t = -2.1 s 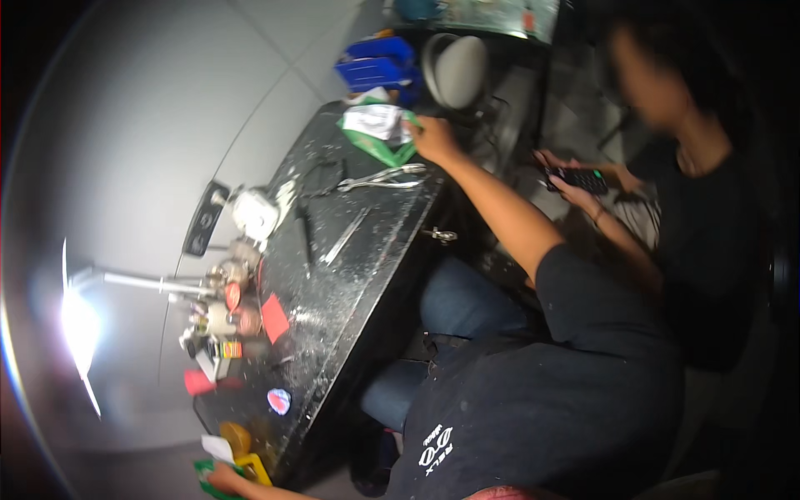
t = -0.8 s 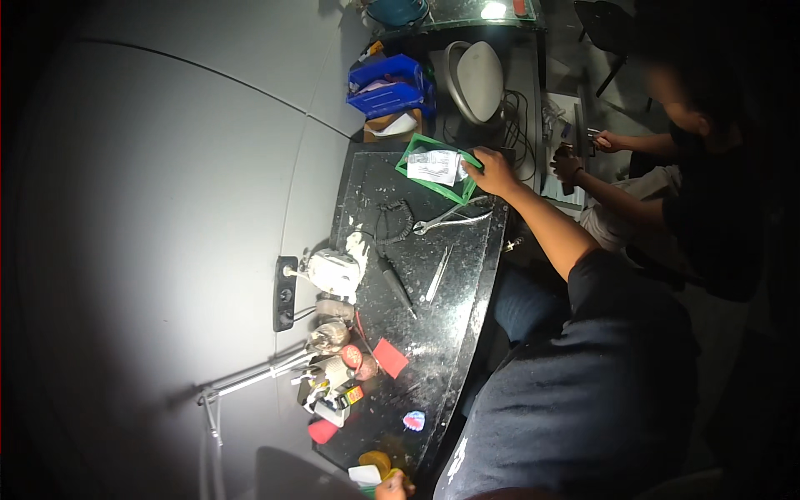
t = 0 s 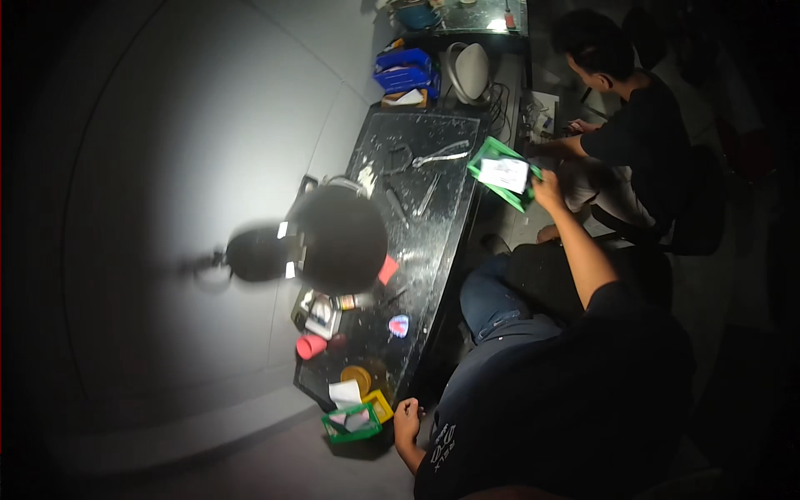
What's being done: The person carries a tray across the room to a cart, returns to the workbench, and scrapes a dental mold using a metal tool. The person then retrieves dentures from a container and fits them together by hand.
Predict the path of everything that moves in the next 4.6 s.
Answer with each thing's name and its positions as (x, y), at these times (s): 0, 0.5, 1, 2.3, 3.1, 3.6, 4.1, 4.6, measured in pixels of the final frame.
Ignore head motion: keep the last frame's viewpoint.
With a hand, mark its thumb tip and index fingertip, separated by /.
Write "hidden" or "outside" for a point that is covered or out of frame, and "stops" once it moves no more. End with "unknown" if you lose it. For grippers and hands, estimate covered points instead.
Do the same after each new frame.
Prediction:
green plastic tray with paper slip: (504, 174) (537, 313) (544, 341) (739, 352) hidden hidden hidden hidden
left hand: (414, 397)/(415, 397) (424, 431)/(422, 427) (468, 417)/(462, 410) (745, 344)/(741, 321) unknown
right hand: (530, 172)/(535, 172) (561, 306)/(562, 301) (579, 343)/(577, 327) (737, 367)/(736, 365) unknown

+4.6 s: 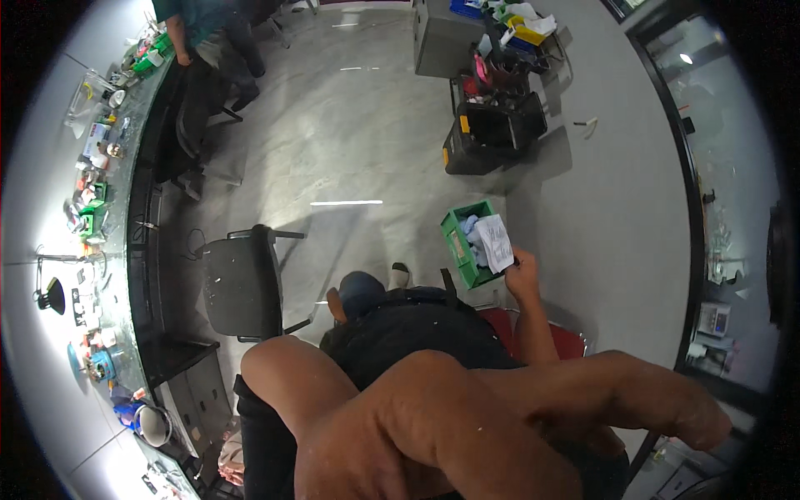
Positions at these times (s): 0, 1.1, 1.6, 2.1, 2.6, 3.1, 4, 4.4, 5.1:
green plastic tray with paper slip: (476, 244) (488, 93) (552, 59) (547, 58) (545, 64) (545, 70) (551, 91) (520, 107) hidden
left hand: outside outside outside outside outside outside outside outside (489, 29)/outside
right hand: (502, 251)/(498, 243) (506, 99)/(507, 102) (556, 63)/(557, 72) (546, 64)/(548, 70) (543, 69)/(546, 75) (544, 73)/(545, 81) (544, 95)/(547, 104) (513, 109)/(520, 120) (410, 83)/(406, 85)

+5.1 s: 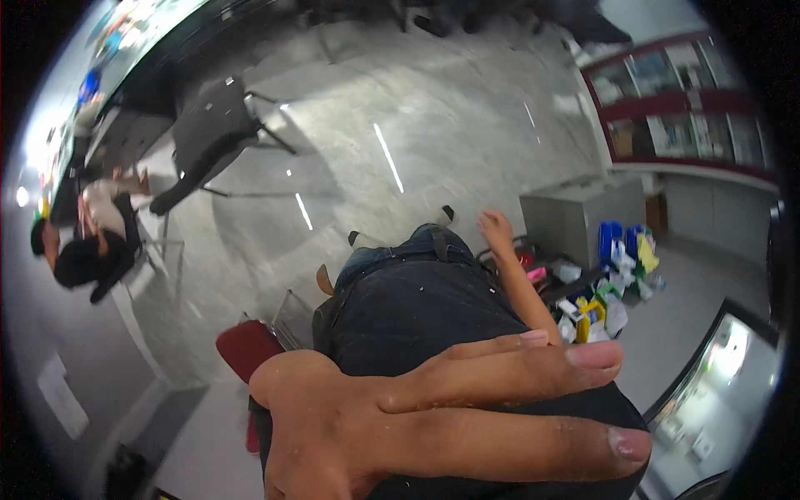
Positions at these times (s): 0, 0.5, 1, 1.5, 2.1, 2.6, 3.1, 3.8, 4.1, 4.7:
left hand: (214, 466)/outside (191, 493)/outside (101, 434)/(63, 400) (77, 357)/(67, 339) (74, 419)/(64, 415) (61, 407)/(56, 392) (67, 422)/(63, 419) (39, 373)/(35, 367) unknown
right hand: (480, 215)/(480, 209) (122, 203)/(121, 253) (81, 254)/(94, 292) (83, 298)/(100, 324) (82, 323)/(96, 338) (73, 339)/(84, 349) (68, 342)/(75, 350) (48, 296)/(52, 300) (44, 278)/(47, 279) (51, 256)/(54, 253)

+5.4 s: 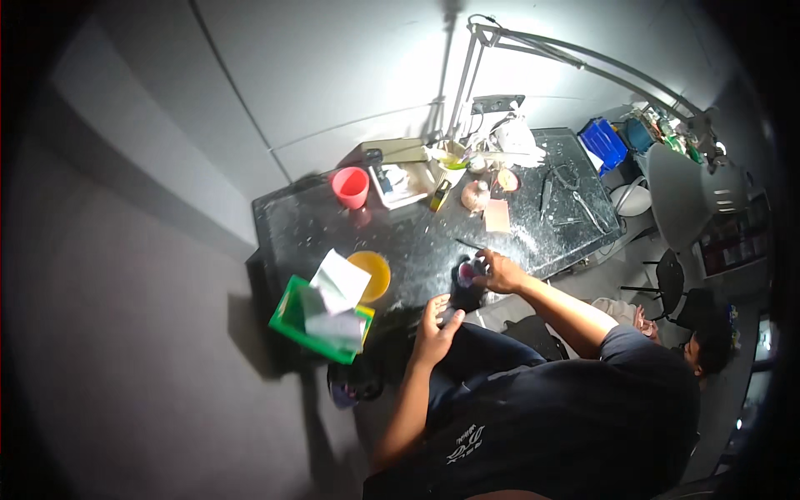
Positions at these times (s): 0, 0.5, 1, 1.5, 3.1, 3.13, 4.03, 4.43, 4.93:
blue dental model with pink denture: (469, 272) (472, 278) (487, 212) (481, 212) (486, 221) (486, 221) (500, 224) (567, 257) (578, 277)
left hand: (459, 310)/(445, 291) (465, 287)/(457, 256) (476, 213)/(470, 194) (466, 207)/(460, 196) (475, 215)/(468, 207) (475, 215)/(468, 207) (481, 226)/(471, 207) (475, 231)/(464, 204) (461, 224)/(457, 202)
right hand: (474, 279)/(478, 251) (469, 271)/(467, 266) (488, 207)/(485, 199) (478, 207)/(479, 196) (481, 218)/(479, 204) (481, 218)/(479, 204) (494, 218)/(492, 205) (553, 246)/(556, 232) (566, 267)/(567, 252)

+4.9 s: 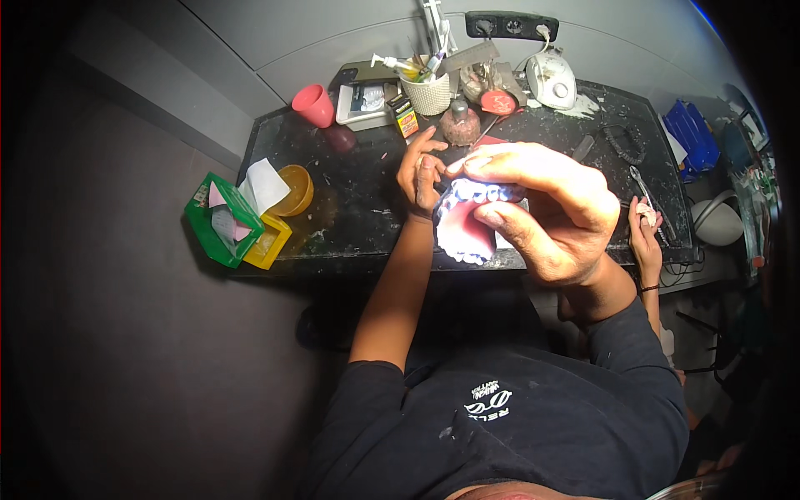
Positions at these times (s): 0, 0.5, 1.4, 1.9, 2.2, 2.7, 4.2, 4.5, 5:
blue dental model with pink denture: (474, 220) (479, 240) (464, 230) (439, 150) (453, 150) (438, 157) stops
left hand: (415, 151)/(429, 129) (424, 152)/(435, 130) (429, 149)/(436, 129) (407, 148)/(428, 138) (444, 145)/(444, 136) (440, 143)/(436, 134) (432, 143)/(430, 136) (431, 141)/(430, 137) (440, 148)/(440, 134)
right hand: (487, 207)/(480, 166) (487, 231)/(475, 183) (470, 219)/(468, 179) (445, 144)/(446, 130) (455, 146)/(460, 133) (449, 148)/(448, 145) (448, 161)/(449, 145) (446, 163)/(448, 146) (450, 162)/(452, 141)

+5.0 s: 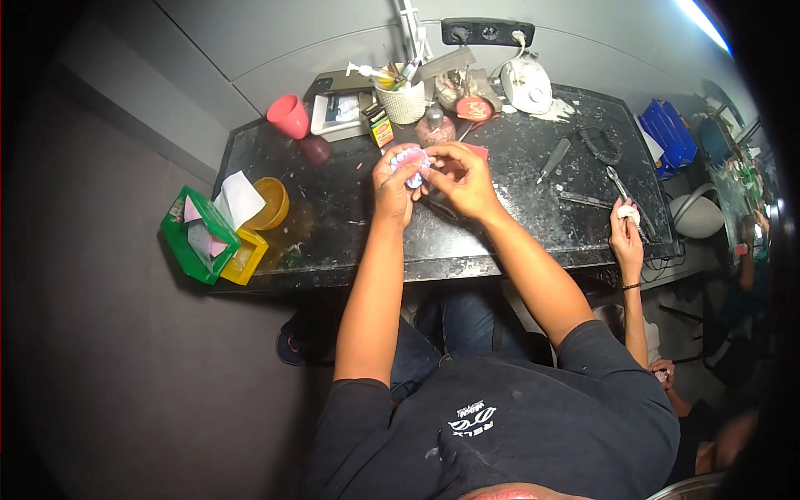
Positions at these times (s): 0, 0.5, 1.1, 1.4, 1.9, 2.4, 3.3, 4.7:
blue dental model with pink denture: (410, 166) (410, 169) (410, 163) (410, 164) (414, 165) (417, 165) (427, 167) (395, 166)
left hand: (415, 157)/(415, 142) (416, 155)/(416, 147) (414, 150)/(417, 138) (412, 148)/(417, 136) (416, 152)/(420, 135) (418, 152)/(414, 127) (404, 145)/(414, 125) (359, 144)/(405, 139)
right hand: (425, 171)/(427, 149) (426, 172)/(428, 151) (425, 172)/(426, 148) (423, 171)/(427, 148) (424, 174)/(427, 150) (427, 171)/(430, 149) (439, 155)/(436, 150) (435, 174)/(437, 153)

